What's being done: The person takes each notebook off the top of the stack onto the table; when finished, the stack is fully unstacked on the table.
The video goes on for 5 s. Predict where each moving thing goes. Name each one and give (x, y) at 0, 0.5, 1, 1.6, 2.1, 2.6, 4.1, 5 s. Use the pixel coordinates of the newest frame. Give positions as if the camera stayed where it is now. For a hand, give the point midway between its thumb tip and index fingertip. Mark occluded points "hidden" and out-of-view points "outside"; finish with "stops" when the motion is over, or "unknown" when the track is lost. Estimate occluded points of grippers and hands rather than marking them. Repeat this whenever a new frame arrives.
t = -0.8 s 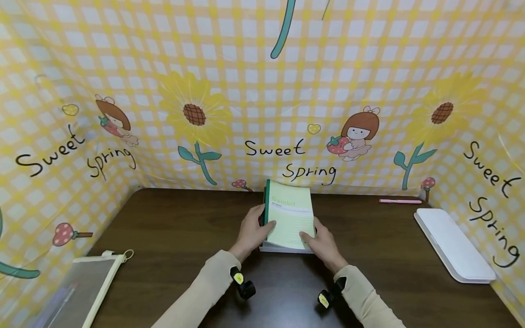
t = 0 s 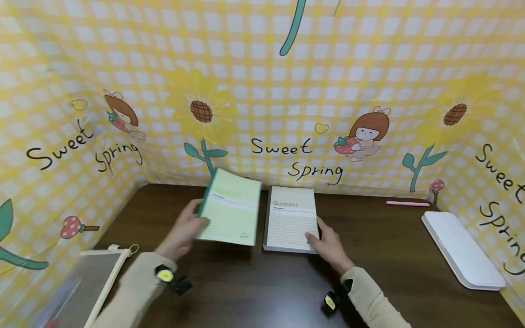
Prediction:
green Gambit notebook: (231, 207) (168, 218) (171, 221) stops
beige Gambit notebook: (292, 218) (292, 218) (292, 218) (292, 218) (292, 218) (304, 215) (231, 220) (230, 220)
left hand: (201, 209) (138, 220) (138, 234) (159, 225) (254, 214) (266, 220) (202, 222) (237, 219)

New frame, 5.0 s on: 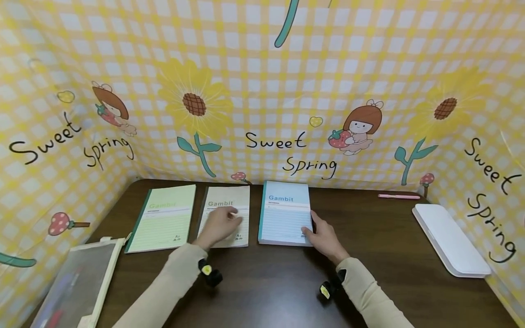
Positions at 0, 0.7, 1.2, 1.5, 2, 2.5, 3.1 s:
blue Gambit notebook: (285, 211) (286, 212) (298, 213) (308, 214) (351, 218) stops
left hand: (231, 214) (260, 216) stops
right hand: (297, 216) (293, 215) (306, 222) (315, 221) (359, 228) (354, 230) (306, 221)

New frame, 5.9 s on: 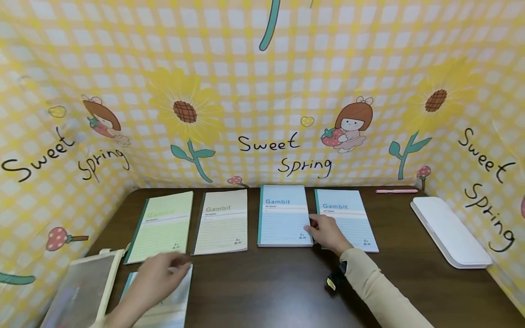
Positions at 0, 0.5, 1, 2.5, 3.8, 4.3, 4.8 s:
blue Gambit notebook: (284, 215) (284, 215) (285, 215) (252, 251) (229, 300) (234, 298) (234, 298)
left hand: (185, 263) (260, 217) (261, 217) (222, 248) (189, 320) (240, 233) (256, 214)

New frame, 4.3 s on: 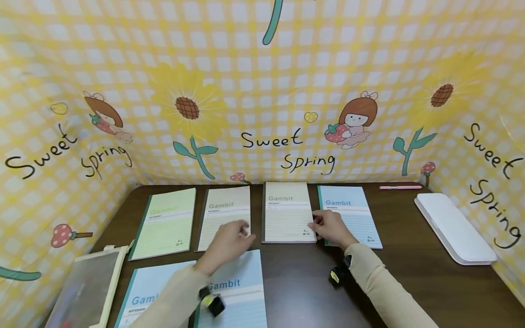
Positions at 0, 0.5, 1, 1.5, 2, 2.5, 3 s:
beige Gambit notebook: (289, 211) (289, 211) (288, 212) (304, 211) (315, 285) (312, 295) (312, 295)
left hand: (244, 230) (259, 211) stops
right hand: (299, 218) (298, 216) (294, 217) (313, 209) (323, 288) (315, 294) (293, 209)

